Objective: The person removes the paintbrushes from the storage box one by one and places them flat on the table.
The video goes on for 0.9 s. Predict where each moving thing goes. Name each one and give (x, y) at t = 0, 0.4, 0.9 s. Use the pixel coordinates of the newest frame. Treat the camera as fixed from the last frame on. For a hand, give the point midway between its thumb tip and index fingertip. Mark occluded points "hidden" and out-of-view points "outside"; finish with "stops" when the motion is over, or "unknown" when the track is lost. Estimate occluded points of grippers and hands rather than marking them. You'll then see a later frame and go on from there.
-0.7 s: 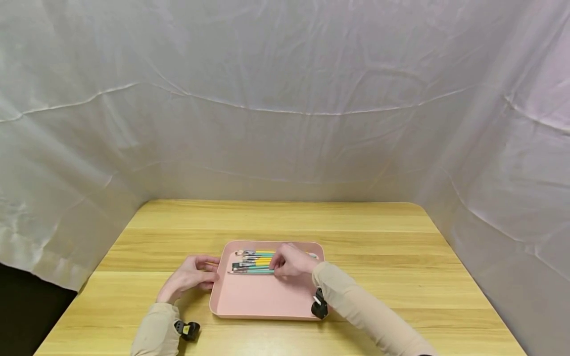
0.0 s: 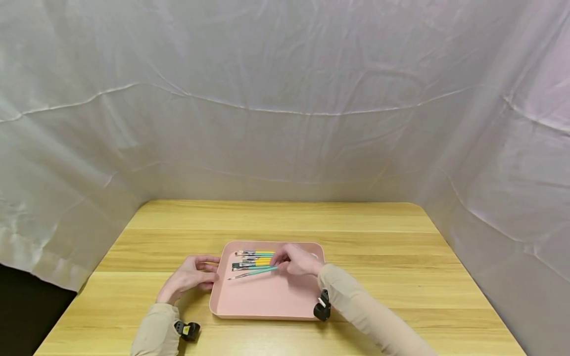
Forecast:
thin teal paintbrush: (270, 270) (276, 266) (288, 258)
right hand: (280, 267) (283, 266) (291, 259)

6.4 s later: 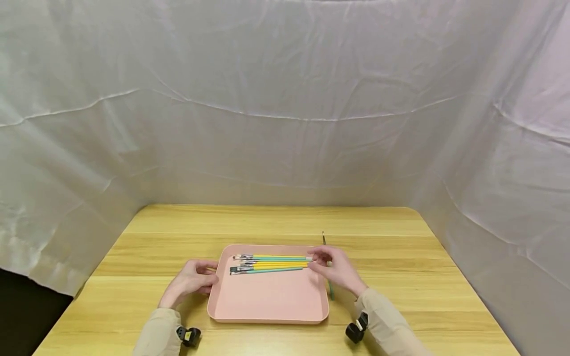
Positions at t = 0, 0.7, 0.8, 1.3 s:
right hand: (309, 259) (282, 265) (279, 267) (276, 269)

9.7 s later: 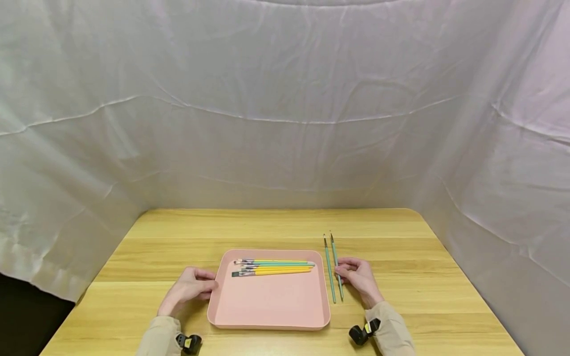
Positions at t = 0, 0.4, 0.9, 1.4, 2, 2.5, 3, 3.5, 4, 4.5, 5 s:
right hand: (337, 265) (335, 267) (334, 267) (334, 267) (334, 267) (331, 265) (320, 259) (304, 258) (287, 266) (282, 268) (279, 271)

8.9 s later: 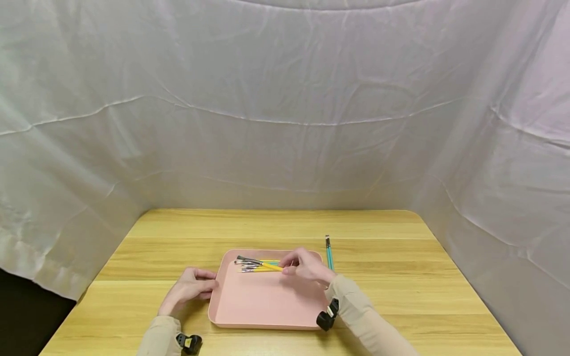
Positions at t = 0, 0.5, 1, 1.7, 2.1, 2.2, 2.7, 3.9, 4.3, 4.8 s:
yellow paintbrush with wide dark bristles: (281, 269) (291, 264) (309, 261) (324, 262) (331, 262) (333, 263) (338, 267) stops
right hand: (282, 271) (293, 266) (307, 262) (322, 260) (330, 258) (332, 259) (337, 260) stops

